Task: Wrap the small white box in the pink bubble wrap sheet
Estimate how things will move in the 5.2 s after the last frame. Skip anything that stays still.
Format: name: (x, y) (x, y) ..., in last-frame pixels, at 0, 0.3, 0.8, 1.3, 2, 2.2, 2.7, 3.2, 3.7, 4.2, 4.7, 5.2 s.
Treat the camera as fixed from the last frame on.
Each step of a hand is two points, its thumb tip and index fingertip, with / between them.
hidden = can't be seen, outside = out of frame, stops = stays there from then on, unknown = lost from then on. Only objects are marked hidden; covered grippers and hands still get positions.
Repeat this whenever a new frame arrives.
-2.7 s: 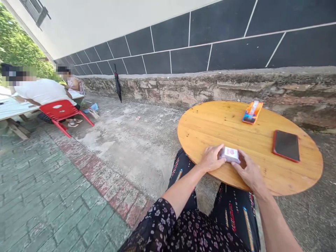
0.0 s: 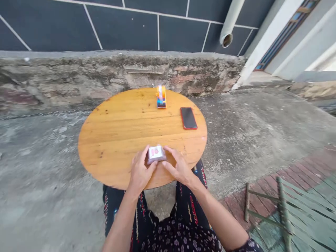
pink bubble wrap sheet: (156, 155) (155, 153) (155, 153) (154, 153) (154, 154) (155, 153) (153, 154) (153, 153) (149, 152) (149, 151) (149, 147) (151, 144)
left hand: (154, 160)/(148, 146) (154, 159)/(149, 145) (150, 163)/(146, 145) (150, 162)/(146, 145) (151, 162)/(147, 145) (151, 162)/(147, 145) (153, 161)/(147, 145) (152, 159)/(147, 146) (150, 158)/(144, 145) (152, 159)/(142, 145) (149, 159)/(141, 144) (149, 161)/(146, 146)
right hand: (162, 164)/(162, 147) (161, 165)/(160, 149) (162, 149)/(157, 145) (155, 146)/(152, 144) (155, 147)/(154, 149) (156, 146)/(154, 148) (156, 144)/(154, 146) (154, 143)/(153, 145) (151, 143)/(151, 145) (151, 138)/(152, 140) (151, 131)/(152, 133) (154, 119)/(156, 122)

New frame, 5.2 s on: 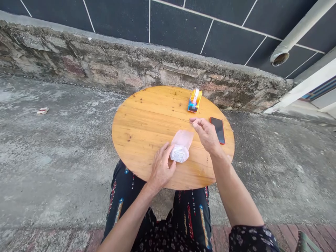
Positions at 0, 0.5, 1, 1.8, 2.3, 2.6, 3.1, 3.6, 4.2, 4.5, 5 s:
small white box with red logo: (179, 154) (179, 155) (180, 155) (180, 153) (189, 146) stops
left hand: (172, 161)/(174, 145) (172, 162)/(175, 147) (171, 162)/(175, 148) (172, 163)/(175, 148) (169, 133)/(170, 127) (178, 128)/(178, 124) (176, 130)/(179, 125) (176, 129)/(179, 128) (175, 126)/(177, 124) (176, 125)/(175, 122) (182, 138)/(180, 128)
right hand: (193, 124)/(193, 127) (194, 119)/(194, 121) (190, 119)/(190, 121) (190, 118)/(191, 120) (189, 125)/(192, 129) (181, 135)/(186, 135) (190, 132)/(189, 134) (196, 134)/(194, 137) stops

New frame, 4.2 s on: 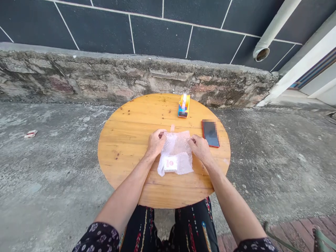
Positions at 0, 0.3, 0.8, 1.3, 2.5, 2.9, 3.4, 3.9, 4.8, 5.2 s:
pink bubble wrap sheet: (176, 153) (175, 152) (175, 152) (174, 153) (171, 150) (171, 146) (171, 146) (171, 146) (171, 158) (170, 159)
left hand: (165, 136)/(167, 132) (165, 134)/(165, 130) (173, 147)/(170, 137) (172, 148)/(167, 147) (157, 136)/(153, 140) (157, 134)/(152, 139) (156, 135)/(155, 139) stops
right hand: (189, 140)/(189, 144) (189, 140)/(189, 144) (189, 140)/(188, 144) (189, 140)/(188, 145) (190, 140)/(190, 144) (190, 137)/(190, 141) (194, 136)/(192, 136) (182, 156)/(179, 155) (163, 197)/(156, 185) (165, 201)/(158, 196)

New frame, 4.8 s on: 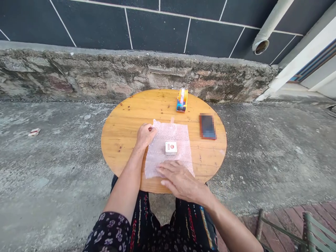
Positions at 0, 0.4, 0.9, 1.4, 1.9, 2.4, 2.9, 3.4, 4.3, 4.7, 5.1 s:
small white box with red logo: (171, 148) (171, 148) (171, 148) (171, 148) (171, 148) (171, 148) (171, 148) (171, 146) (204, 150) stops
smartphone in red case: (207, 127) (207, 127) (207, 127) (207, 127) (207, 127) (207, 127) (207, 127) (207, 127) (207, 127) (206, 123) (203, 111)
left hand: (154, 129)/(154, 132) (154, 129)/(154, 132) (154, 129)/(154, 131) (154, 129)/(154, 131) (152, 129)/(151, 121) (164, 160)/(166, 160) (161, 163)/(165, 162) stops
right hand: (163, 182)/(156, 172) (165, 186)/(158, 181) (186, 167)/(181, 165) (186, 166)/(182, 165) (187, 168)/(183, 166) (187, 168)/(183, 166) (188, 168)/(184, 168) (173, 153)/(169, 139) (209, 141)/(212, 129) (203, 133)/(207, 122) (202, 121)/(206, 111)

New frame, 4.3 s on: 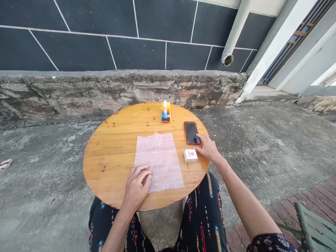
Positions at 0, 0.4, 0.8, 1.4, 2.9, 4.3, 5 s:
small white box with red logo: (191, 155) (191, 155) (191, 155) (191, 151) stops
smartphone in red case: (192, 133) (189, 129) (185, 119) stops
left hand: (148, 175)/(152, 175) (148, 175)/(152, 174) (148, 174)/(152, 174) (148, 174)/(152, 174) (149, 170)/(151, 161) (149, 170)/(151, 161) (148, 169)/(149, 159)
right hand: (194, 146)/(195, 134) (188, 139)/(191, 128) (186, 128)/(188, 118) (191, 154)/(186, 144) (159, 178)/(154, 165) (159, 178)/(156, 166) (154, 165)/(153, 155)

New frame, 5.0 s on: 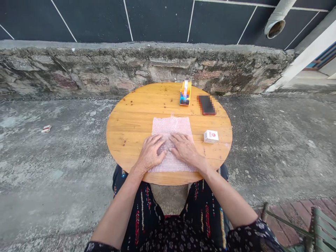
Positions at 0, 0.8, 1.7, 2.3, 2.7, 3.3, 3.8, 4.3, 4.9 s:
small white box with red logo: (211, 137) (211, 137) (211, 137) (209, 139) (209, 140) (209, 140) (185, 137) (172, 140) (172, 142)
left hand: (165, 151)/(166, 141) (163, 150)/(165, 140) (153, 141)/(154, 139) (152, 141)/(153, 139) (152, 141)/(154, 139) (152, 142)/(154, 139) (151, 142)/(155, 139) (153, 142)/(155, 139) (154, 143)/(155, 139)
right hand: (171, 148)/(170, 137) (201, 152)/(197, 146) (211, 142)/(216, 129) (209, 145)/(214, 131) (209, 145)/(213, 132) (209, 145)/(213, 132) (187, 144)/(188, 129) (174, 145)/(174, 132) (174, 147)/(174, 134)

